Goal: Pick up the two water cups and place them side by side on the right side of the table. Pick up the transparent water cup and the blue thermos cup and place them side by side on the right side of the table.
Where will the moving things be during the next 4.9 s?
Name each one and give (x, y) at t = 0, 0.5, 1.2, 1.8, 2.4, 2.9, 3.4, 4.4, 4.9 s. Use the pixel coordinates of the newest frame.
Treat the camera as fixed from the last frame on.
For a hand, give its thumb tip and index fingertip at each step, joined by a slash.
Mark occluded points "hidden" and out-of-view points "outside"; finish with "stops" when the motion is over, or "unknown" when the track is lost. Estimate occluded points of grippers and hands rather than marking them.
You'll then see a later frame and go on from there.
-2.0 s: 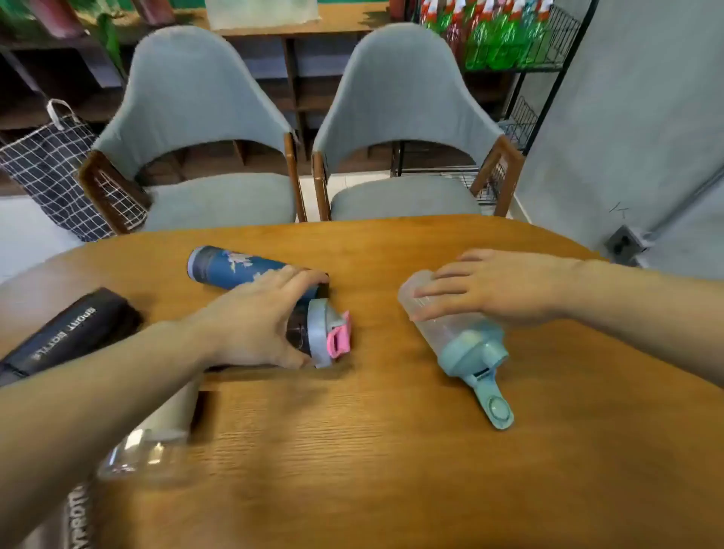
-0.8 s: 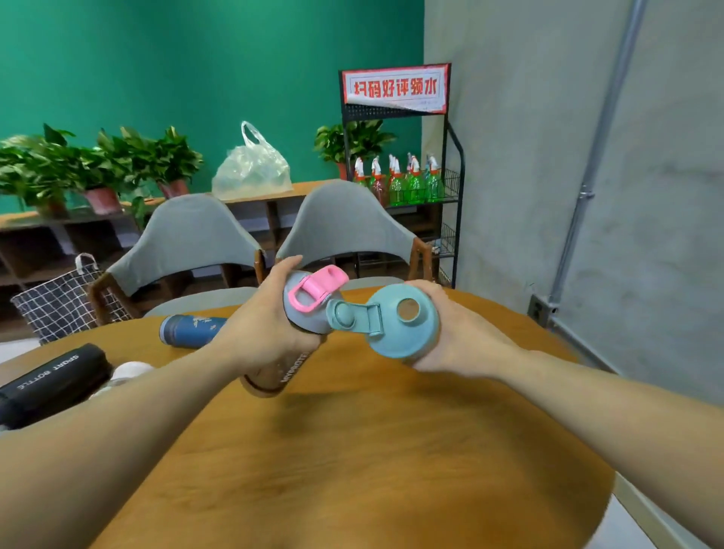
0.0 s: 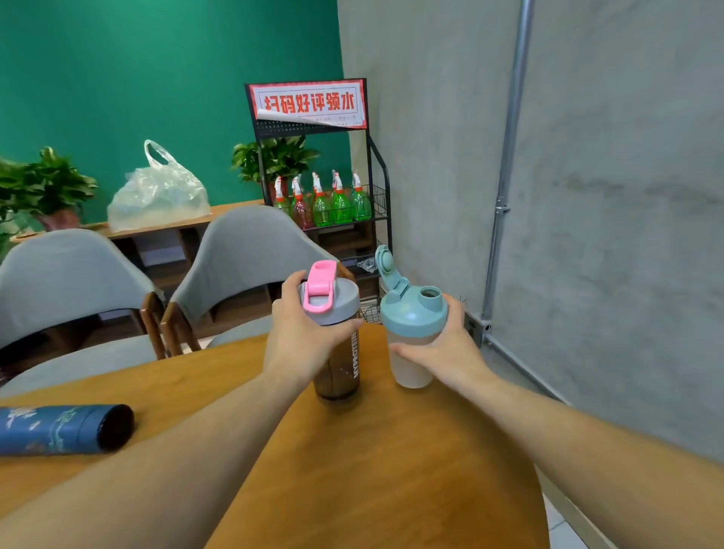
smoky shaker with gray lid and pink cap: (336, 343) (362, 349) (369, 346) (367, 350) (367, 349) (366, 346) (354, 332) stops
blue patterned thermos: (51, 430) (51, 430) (51, 430) (51, 430) (51, 430) (51, 430) (51, 430) (61, 418) (105, 417)
left hand: (364, 321)/(310, 269) (391, 317)/(341, 278) (401, 313)/(345, 274) (407, 316)/(378, 273) (390, 319)/(379, 282) (388, 320)/(371, 276) (174, 403)/(172, 361) outside outside
right hand: (390, 346)/(433, 292) (396, 341)/(441, 303) (409, 279)/(432, 246) (407, 282)/(406, 268) (416, 311)/(404, 290) (400, 312)/(391, 279) (169, 430)/(150, 384) outside (19, 472)/(50, 417)

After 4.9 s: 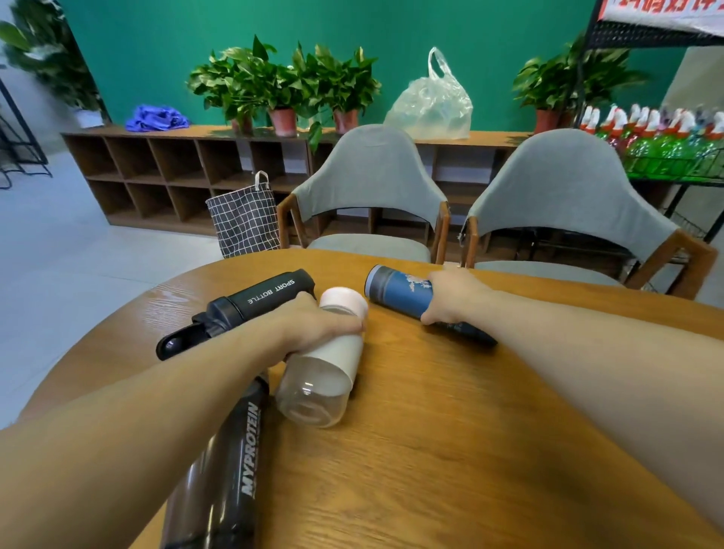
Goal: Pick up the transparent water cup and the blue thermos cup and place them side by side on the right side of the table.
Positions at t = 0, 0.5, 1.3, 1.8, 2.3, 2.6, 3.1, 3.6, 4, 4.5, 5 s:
clear bottle with pale pink lid: (325, 361) (337, 356) (415, 369) (649, 400) outside outside outside outside outside outside outside
blue patterned thermos: (424, 301) (450, 349) (535, 397) (706, 392) outside outside outside outside outside outside outside
left hand: (371, 329)/(323, 319) (379, 317)/(340, 313) (455, 321)/(393, 302) (677, 342)/(584, 305) outside outside outside outside outside outside outside
right hand: (418, 322)/(429, 286) (470, 349)/(435, 327) (522, 371)/(577, 320) (686, 378)/outside outside outside outside outside outside outside outside

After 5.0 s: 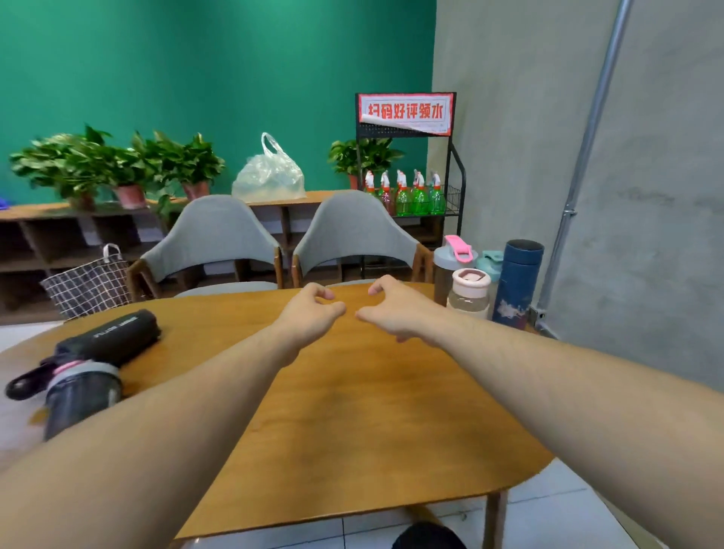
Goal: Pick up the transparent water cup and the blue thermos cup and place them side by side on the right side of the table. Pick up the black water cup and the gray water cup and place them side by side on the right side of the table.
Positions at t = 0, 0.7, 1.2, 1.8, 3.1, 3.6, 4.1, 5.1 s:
smoky Myprotein shaker with gray lid and pink cap: (79, 405) (79, 405) (60, 434) (25, 415) (338, 314) (472, 327) (502, 330) (520, 332)
black sport bottle: (102, 343) (102, 343) (117, 348) (119, 353) (408, 329) (520, 345) (529, 337) (533, 336)
left hand: (344, 302)/(334, 294) (109, 354)/(55, 364) (88, 389)/(48, 375) (56, 371)/(33, 351) (357, 305)/(326, 258) (487, 323)/(452, 275) (515, 327)/(478, 277) (528, 319)/(513, 269)
right hand: (357, 309)/(367, 289) (151, 353)/(163, 331) (117, 353)/(99, 318) (95, 375)/(71, 336) (389, 321)/(419, 267) (513, 339)/(545, 279) (530, 334)/(559, 275) (552, 311)/(550, 296)

